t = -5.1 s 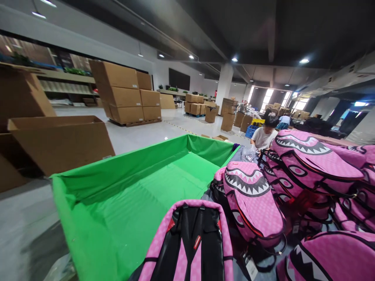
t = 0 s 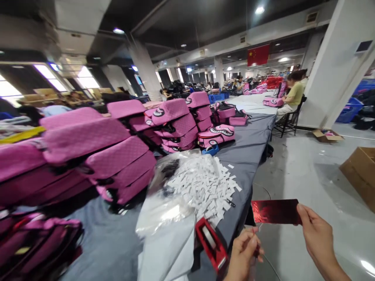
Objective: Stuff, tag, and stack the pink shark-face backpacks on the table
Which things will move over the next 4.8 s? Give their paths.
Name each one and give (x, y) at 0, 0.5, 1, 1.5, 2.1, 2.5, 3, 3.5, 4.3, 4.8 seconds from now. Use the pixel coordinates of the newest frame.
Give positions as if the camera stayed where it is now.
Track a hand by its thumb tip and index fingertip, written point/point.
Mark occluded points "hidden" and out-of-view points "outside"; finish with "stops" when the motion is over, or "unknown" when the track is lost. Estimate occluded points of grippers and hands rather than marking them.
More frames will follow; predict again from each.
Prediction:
bunch of red and black hang tags: (275, 212) outside hidden hidden hidden hidden hidden hidden hidden hidden
left hand: (257, 236)/(261, 244) outside unknown
right hand: (298, 205)/(293, 203) outside unknown

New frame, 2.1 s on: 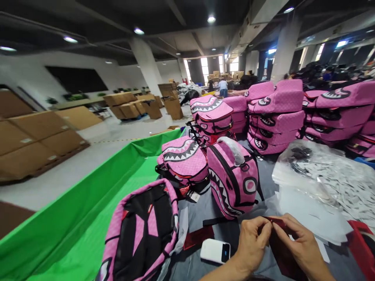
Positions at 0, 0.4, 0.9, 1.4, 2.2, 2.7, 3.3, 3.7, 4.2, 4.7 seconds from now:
bunch of red and black hang tags: (284, 250) (307, 238) (288, 220) (284, 228) (297, 217) (277, 221) (264, 196) (260, 197) (260, 185) (254, 184)
left hand: (271, 224)/(277, 235) (291, 212)/(293, 225) (287, 209)/(283, 214) (288, 212)/(281, 203) (285, 185)/(279, 197) (284, 181)/(280, 195) (248, 169)/(244, 162) (247, 164)/(244, 164) (249, 166)/(252, 159) (257, 168)/(254, 168)
right hand: (273, 225)/(268, 219) (293, 218)/(284, 209) (286, 210)/(280, 217) (279, 201)/(280, 208) (302, 176)/(303, 186) unknown

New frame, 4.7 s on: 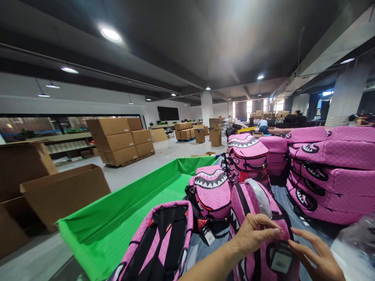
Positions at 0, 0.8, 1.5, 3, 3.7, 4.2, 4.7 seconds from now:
bunch of red and black hang tags: (282, 259) (283, 253) (282, 256) (277, 260) (276, 257) (272, 255) (275, 257)
left hand: (284, 234)/(283, 233) (283, 237)/(278, 241) (279, 239)/(280, 245) (275, 237)/(272, 245) (278, 240)/(274, 242) (269, 231)/(271, 233) (255, 221)/(257, 219)
right hand: (300, 250)/(289, 242) (282, 241)/(278, 239) (282, 239)/(278, 245) (272, 238)/(272, 248) (273, 241)/(273, 246) (273, 241)/(272, 245) (270, 234)/(270, 246)

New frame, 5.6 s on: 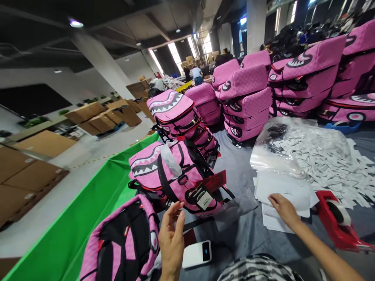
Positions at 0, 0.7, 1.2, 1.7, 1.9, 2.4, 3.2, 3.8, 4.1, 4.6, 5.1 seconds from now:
bunch of red and black hang tags: (203, 195) (203, 195) (203, 195) (202, 196) (197, 208) (196, 211) (199, 198) (200, 197) (203, 191) (194, 201) (195, 200)
translucent white wrapping sheet: (238, 207) (238, 206) (234, 228) (235, 220) (233, 209) (208, 192) (206, 194) (206, 190) (208, 186) (200, 191) (200, 195)
left hand: (183, 212)/(178, 205) (229, 228)/(234, 219) (240, 214)/(239, 215) (196, 196)/(189, 193) (184, 200)/(183, 201) (185, 212)/(188, 204) (174, 188)/(175, 187) (176, 181)/(177, 182) (179, 171)/(180, 171) (172, 172)/(176, 170) (178, 179)/(177, 177)
right hand: (267, 201)/(265, 205) (249, 200)/(251, 196) (239, 215)/(246, 214) (237, 205)/(234, 203) (233, 199)/(234, 199) (189, 178)/(195, 176) (193, 170)/(199, 169) (191, 169)/(199, 171) (191, 163)/(199, 164) (168, 177)/(186, 174) (177, 181)/(176, 181)

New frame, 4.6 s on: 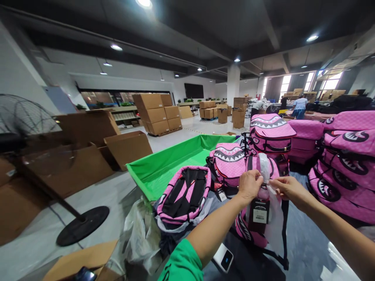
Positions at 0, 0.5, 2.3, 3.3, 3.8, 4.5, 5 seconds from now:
small piece of clear tape: hidden hidden hidden hidden hidden outside (270, 189)
left hand: (260, 178)/(263, 179) (260, 186)/(260, 184) (274, 183)/(271, 191) unknown
right hand: (265, 180)/(273, 188) (266, 188)/(258, 186) (279, 189)/(267, 189) unknown

